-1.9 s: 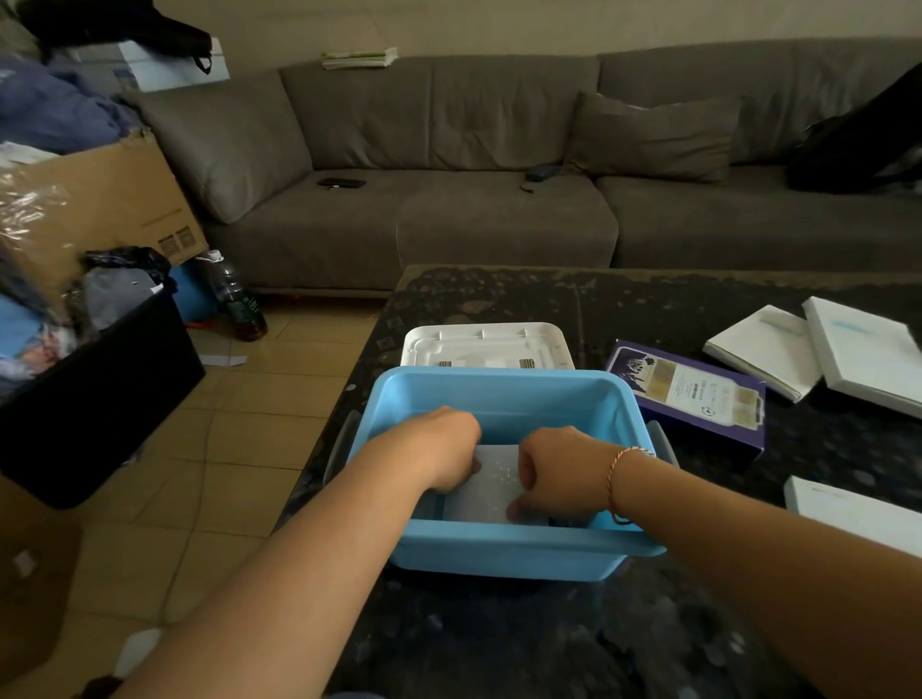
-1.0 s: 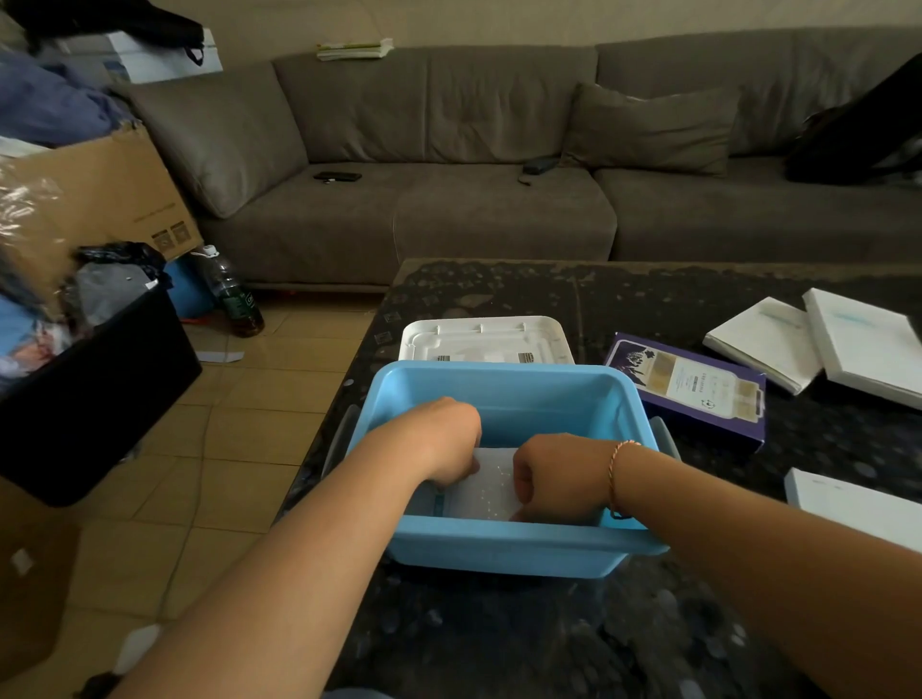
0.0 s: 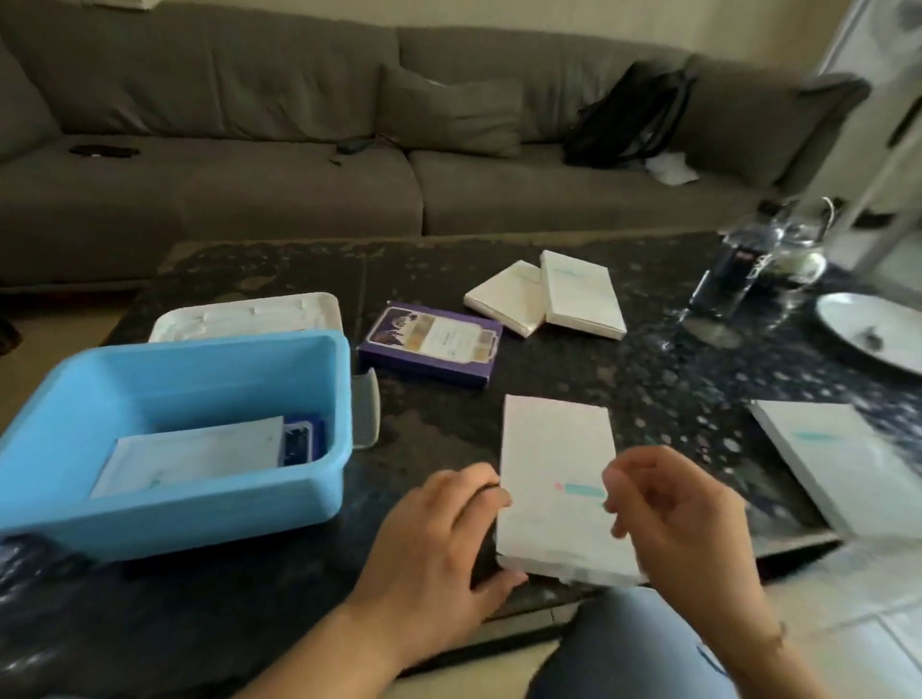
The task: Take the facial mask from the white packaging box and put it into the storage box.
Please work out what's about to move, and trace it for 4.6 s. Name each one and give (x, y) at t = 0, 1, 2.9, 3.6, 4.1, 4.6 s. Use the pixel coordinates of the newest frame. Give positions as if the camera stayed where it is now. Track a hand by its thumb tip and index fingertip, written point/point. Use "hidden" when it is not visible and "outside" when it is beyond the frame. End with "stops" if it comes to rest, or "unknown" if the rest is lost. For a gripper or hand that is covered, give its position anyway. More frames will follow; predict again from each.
white facial mask sachet: hidden hidden (573, 459) (328, 398) (151, 312) (175, 420)
white mask box with teal label: (559, 483) (599, 432) (442, 402) stops
left hand: (527, 584)/(511, 505) (572, 387)/(555, 424) (572, 501)/(582, 487) (348, 410)/(388, 390) (25, 344)/(118, 333) (62, 319)/(72, 308)
right hand: (604, 475)/(607, 477) (615, 469)/(608, 455) (502, 410)/(469, 473) (338, 359)/(346, 362) (264, 289)/(252, 291) (219, 379)/(218, 375)

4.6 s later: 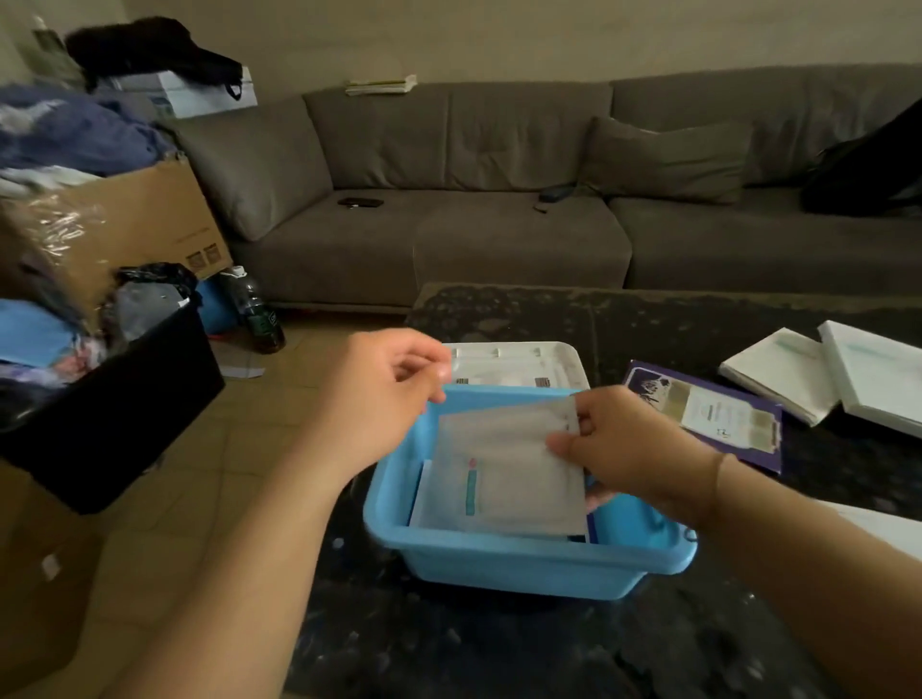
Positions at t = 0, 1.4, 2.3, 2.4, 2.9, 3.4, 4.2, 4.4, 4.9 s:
white facial mask sachet: (507, 470) (504, 502) (503, 503) (494, 495) stops
white mask box with teal label: (882, 530) (882, 530) (882, 530) (882, 530) (882, 530) outside outside outside outside
left hand: (442, 366)/(456, 360) (498, 456)/(479, 472) (498, 452)/(475, 473) (510, 436)/(484, 464) outside outside outside outside outside
right hand: (542, 436)/(537, 431) (524, 531)/(545, 526) (538, 524)/(551, 520) (545, 470)/(565, 474) outside outside outside outside outside

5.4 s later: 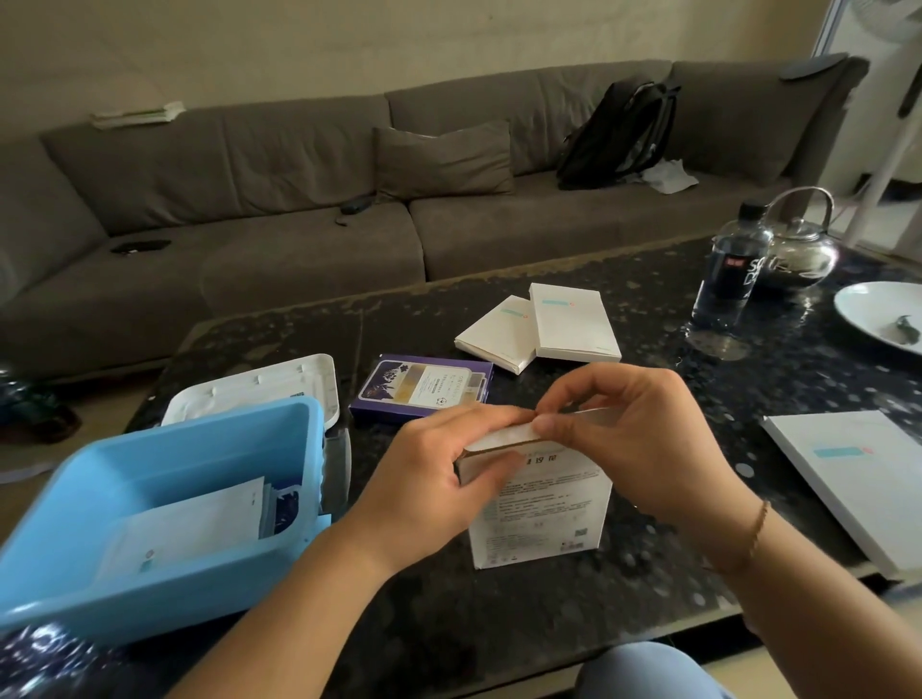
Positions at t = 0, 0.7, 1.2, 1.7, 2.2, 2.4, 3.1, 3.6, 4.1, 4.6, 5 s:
left hand: (523, 456)/(534, 405) (512, 429)/(534, 416) (523, 450)/(530, 418) (517, 425)/(526, 420) (528, 443)/(525, 431) (544, 449)/(529, 420) (545, 449)/(540, 425) (547, 445)/(529, 435) (533, 443)/(522, 410) (527, 450)/(524, 417) (535, 440)/(536, 427)
right hand: (528, 426)/(542, 419) (524, 399)/(542, 396) (535, 396)/(548, 394) (544, 420)/(549, 414) (546, 418)/(558, 414) (548, 414)/(561, 405) (542, 410)/(555, 405) (599, 424)/(580, 401) (563, 418)/(558, 414) (522, 466)/(529, 453) (544, 454)/(545, 460)

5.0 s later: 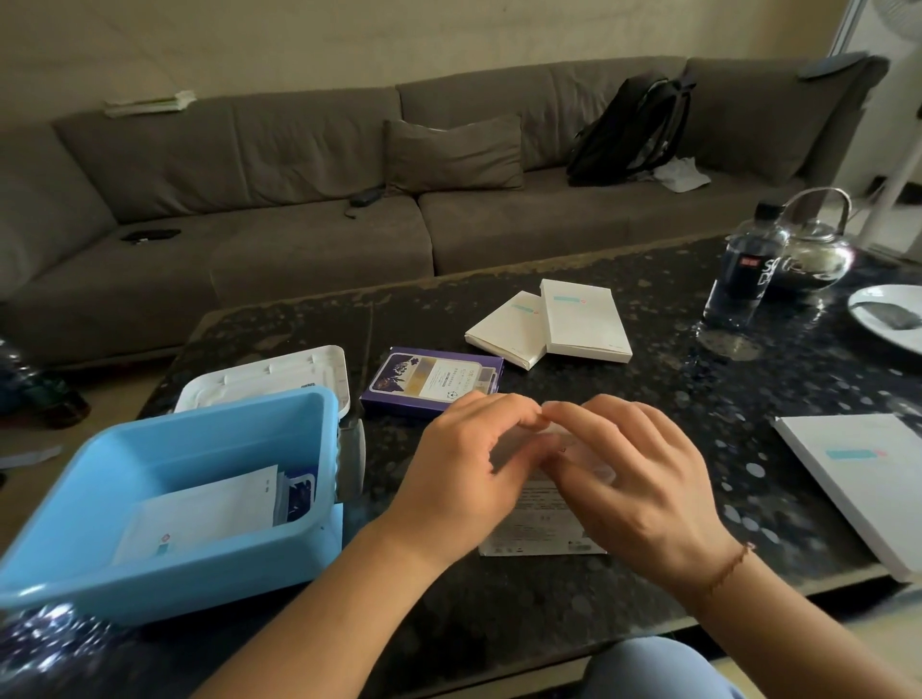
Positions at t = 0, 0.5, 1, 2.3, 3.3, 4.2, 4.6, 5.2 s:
white mask box with teal label: (547, 493) (560, 491) (520, 433) (449, 381) stops
white mask box with teal label: (872, 486) (872, 486) (872, 486) outside (577, 445) (564, 441) (549, 440) (542, 455)
left hand: (553, 433)/(553, 421) (569, 457)/(581, 401) (470, 447)/(450, 385) (916, 555)/(882, 494) (554, 460)/(556, 416) (549, 486)/(550, 428) (538, 422)/(518, 361) (507, 426)/(519, 420)
right hand: (560, 447)/(561, 454) (582, 515)/(589, 481) (586, 460)/(567, 427) outside (580, 399)/(626, 336) (582, 378)/(583, 377) (542, 385)/(546, 393) (551, 415)/(535, 405)

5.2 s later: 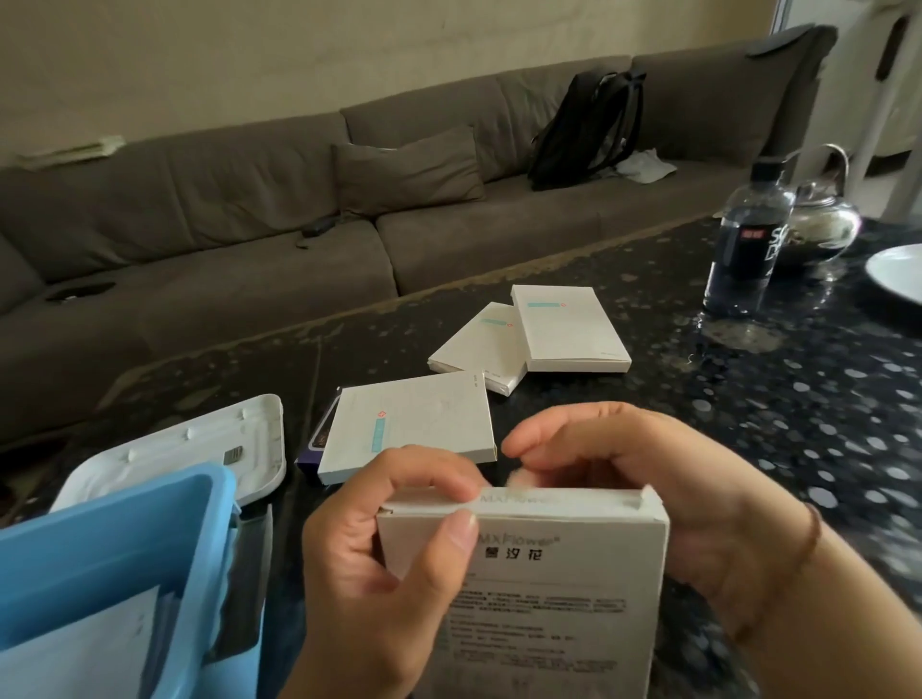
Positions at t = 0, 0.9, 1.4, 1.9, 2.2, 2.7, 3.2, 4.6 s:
white mask box with teal label: (523, 605) (534, 603) (544, 607) (547, 620) (541, 622) (542, 622) (543, 624) (487, 561)
left hand: (466, 513)/(484, 501) (450, 591)/(456, 550) (442, 622)/(424, 515) (417, 668)/(373, 603) (358, 615)/(325, 539) (387, 664)/(420, 634) outside/(396, 698) outside
right hand: (537, 486)/(510, 470) (533, 551)/(528, 545) (550, 589)/(465, 534) (539, 560)/(513, 509) (552, 613)/(571, 600) (549, 638)/(617, 563) (710, 654)/(689, 664) (540, 644)/(531, 652)

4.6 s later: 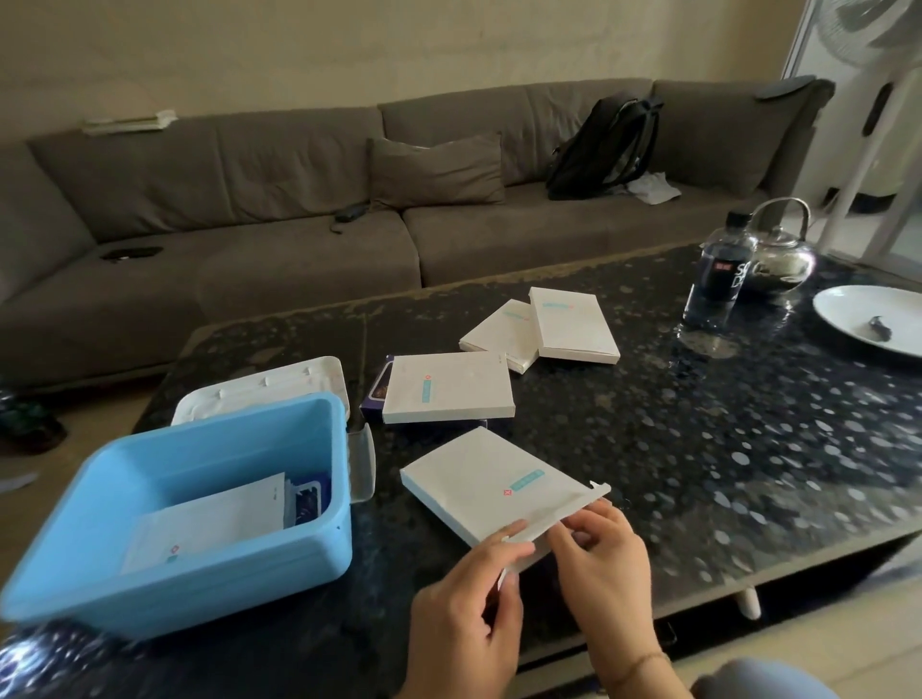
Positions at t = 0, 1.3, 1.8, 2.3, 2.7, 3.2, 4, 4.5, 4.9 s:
white facial mask sachet: hidden hidden (453, 462) (247, 443) (195, 492) (213, 524) stops
white mask box with teal label: (497, 493) (508, 489) (527, 513) (527, 513) (527, 513) (527, 513) (527, 513) (497, 482) (480, 467)
left hand: (532, 576)/(532, 540) (530, 595)/(540, 572) (423, 415)/(447, 401) (146, 384)/(153, 364) (101, 454)/(112, 421) (117, 485)/(120, 494) (384, 514)/(383, 499) (530, 542)/(520, 542) (461, 466)/(472, 492)

